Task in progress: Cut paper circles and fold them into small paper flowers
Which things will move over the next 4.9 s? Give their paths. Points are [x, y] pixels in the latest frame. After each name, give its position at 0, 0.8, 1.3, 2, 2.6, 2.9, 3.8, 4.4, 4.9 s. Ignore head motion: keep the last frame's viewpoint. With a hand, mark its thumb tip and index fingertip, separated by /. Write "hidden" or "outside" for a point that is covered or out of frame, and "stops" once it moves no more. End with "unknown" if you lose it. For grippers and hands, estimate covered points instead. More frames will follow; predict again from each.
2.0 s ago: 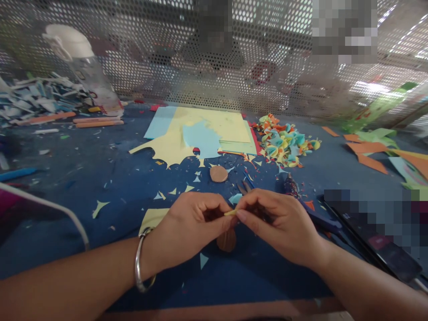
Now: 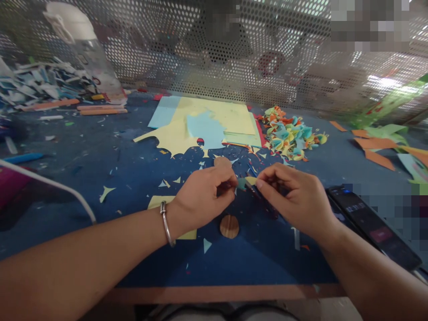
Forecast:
small folded yellow paper petal: [251, 181] [243, 195] [243, 195] [244, 197] [237, 200] [237, 199] [240, 200] [237, 203] [243, 203]
small folded light blue paper petal: [235, 190] [242, 192] [245, 192] [245, 189] [241, 190] [239, 189] [241, 192] [240, 194] [245, 196]
left hand: [229, 190]/[235, 192] [245, 190]/[235, 179] [247, 197]/[238, 177] [246, 196]/[239, 173] [240, 194]/[235, 176] [239, 194]/[233, 176] [248, 199]/[236, 182] [243, 199]/[227, 182] [239, 199]/[242, 198]
right hand: [259, 183]/[260, 189] [253, 195]/[251, 202] [253, 199]/[250, 204] [251, 201]/[249, 199] [249, 199]/[245, 202] [249, 196]/[248, 201] [249, 197]/[248, 205] [246, 199]/[244, 204] [254, 191]/[252, 203]

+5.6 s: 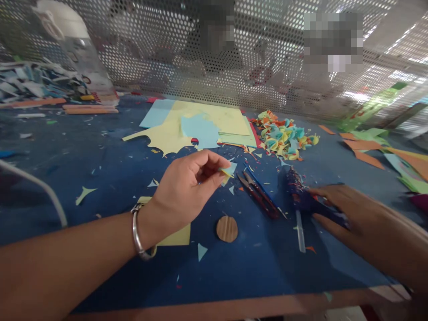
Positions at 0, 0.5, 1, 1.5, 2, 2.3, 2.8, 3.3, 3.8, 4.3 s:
small folded yellow paper petal: [227, 176] [229, 180] [238, 187] [245, 199] [245, 201] [245, 201] [246, 201] [245, 198] [237, 192] [234, 195]
small folded light blue paper petal: [230, 169] [234, 173] [240, 181] [249, 191] [249, 191] [249, 192] [249, 191] [250, 190] [240, 183] [236, 187]
dark blue hot glue gun: [304, 198] [320, 202] [344, 228] [327, 240] [327, 241] [328, 242] [329, 244] [332, 244] [319, 196] [299, 204]
left hand: [228, 175]/[227, 170] [232, 179]/[231, 173] [233, 188]/[239, 181] [235, 194]/[245, 191] [233, 195]/[247, 192] [236, 195]/[248, 192] [236, 195]/[247, 193] [243, 195]/[247, 186] [242, 191]/[238, 185] [239, 195]/[235, 188]
right hand: [318, 210]/[309, 194] [317, 210]/[313, 199] [317, 232]/[314, 237] [303, 236]/[299, 237] [301, 236]/[297, 237] [298, 240]/[298, 240] [298, 243]/[307, 250] [302, 244]/[310, 251] [317, 208]/[320, 206] [315, 215]/[302, 197]

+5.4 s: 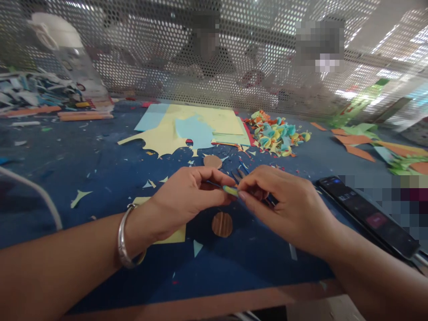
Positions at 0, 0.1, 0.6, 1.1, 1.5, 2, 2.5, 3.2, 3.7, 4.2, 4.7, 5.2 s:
small folded yellow paper petal: [230, 191] [230, 191] hidden hidden hidden hidden [233, 176] [240, 183] [239, 184] [231, 190] hidden hidden
small folded light blue paper petal: [231, 189] [231, 190] [235, 187] [235, 181] [242, 176] [234, 176] [234, 175] [241, 183] [237, 184] [230, 188] [229, 183] [230, 188]
left hand: [237, 198]/[235, 187] [238, 198]/[235, 190] [235, 192]/[231, 191] [219, 164]/[216, 163] [221, 175]/[224, 162] [234, 172]/[236, 177] [236, 172]/[234, 174] [240, 184]/[240, 180] [236, 181]/[240, 183] [227, 191]/[231, 191] [228, 179]/[225, 185] [231, 181]/[226, 179]
right hand: [246, 193]/[244, 199] [246, 194]/[243, 199] [246, 192]/[243, 196] [246, 186]/[247, 191] [251, 181]/[254, 186] [244, 184]/[241, 186] [240, 186]/[239, 187] [245, 192]/[245, 194] [244, 190]/[244, 192] [239, 196]/[240, 196] [273, 191]/[271, 189] [305, 207]/[297, 195]

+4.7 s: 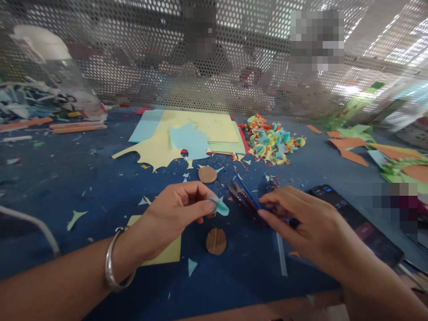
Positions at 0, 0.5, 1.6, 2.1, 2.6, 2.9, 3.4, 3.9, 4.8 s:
small folded light blue paper petal: [220, 206] [221, 209] [220, 204] [219, 207] [221, 214] stops
dark blue hot glue gun: [276, 198] [276, 198] [286, 196] [299, 221] [271, 235] [268, 236] [268, 240] [269, 240] [276, 238]
left hand: [219, 203]/[216, 208] [222, 204]/[218, 199] [219, 198]/[220, 203] [217, 199]/[215, 205] [216, 205]/[215, 210] [216, 207]/[214, 213] [215, 207]/[215, 213] [215, 208]/[214, 215] [216, 210]/[218, 217]
right hand: [263, 211]/[261, 208] [295, 222]/[288, 209] [294, 211]/[295, 202] [300, 231]/[295, 215] [275, 248]/[280, 252] [269, 244]/[283, 256] [268, 252]/[284, 264] [269, 249]/[283, 263] [273, 245]/[287, 262]

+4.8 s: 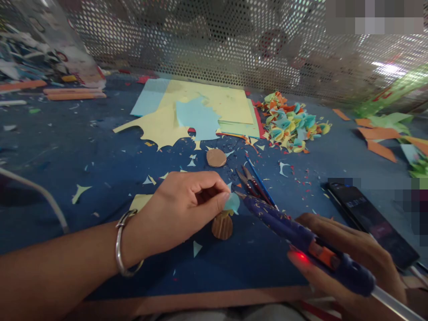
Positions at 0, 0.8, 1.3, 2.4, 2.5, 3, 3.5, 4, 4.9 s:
small folded yellow paper petal: [229, 212] [232, 188] [241, 206] hidden hidden hidden hidden [228, 193] [228, 193]
small folded light blue paper petal: [232, 203] [235, 187] [245, 206] [243, 211] [244, 210] [252, 206] [247, 203] [227, 191] [227, 191]
dark blue hot glue gun: [302, 240] [310, 194] [302, 188] stops
black smartphone: [370, 222] [370, 222] [370, 222] [370, 222] [370, 222] [370, 222] [370, 222] [370, 222] [363, 211]
left hand: [227, 198]/[228, 205] [229, 186]/[227, 186] [235, 202]/[234, 203] [246, 214]/[239, 208] [246, 213]/[237, 213] [234, 192]/[234, 183] [221, 185]/[229, 190] [217, 177]/[223, 159] [222, 182]/[225, 177]
right hand: [289, 241]/[303, 259] [320, 200]/[320, 191] [292, 227]/[293, 216] [253, 218]/[251, 227] [254, 220]/[250, 227] [263, 210]/[262, 220] [259, 208]/[257, 218] [277, 206]/[273, 204] [342, 217]/[340, 209]

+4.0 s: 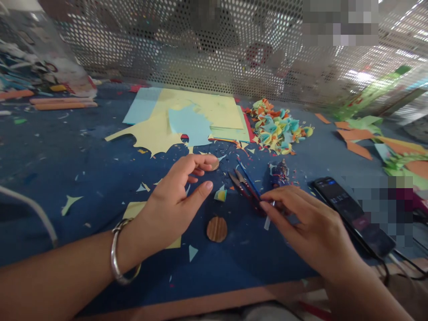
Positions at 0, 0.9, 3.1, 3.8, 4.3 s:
black smartphone: [352, 215] [343, 206] [335, 192] [324, 169] [326, 169]
left hand: [210, 181]/[215, 163] [215, 186]/[218, 181] [220, 195]/[222, 196] [221, 194]/[223, 196] [223, 197]/[224, 199]
right hand: [267, 206]/[263, 204] [326, 212]/[324, 206] [331, 202]/[352, 189] [326, 183]/[347, 175] [348, 200]/[354, 204]

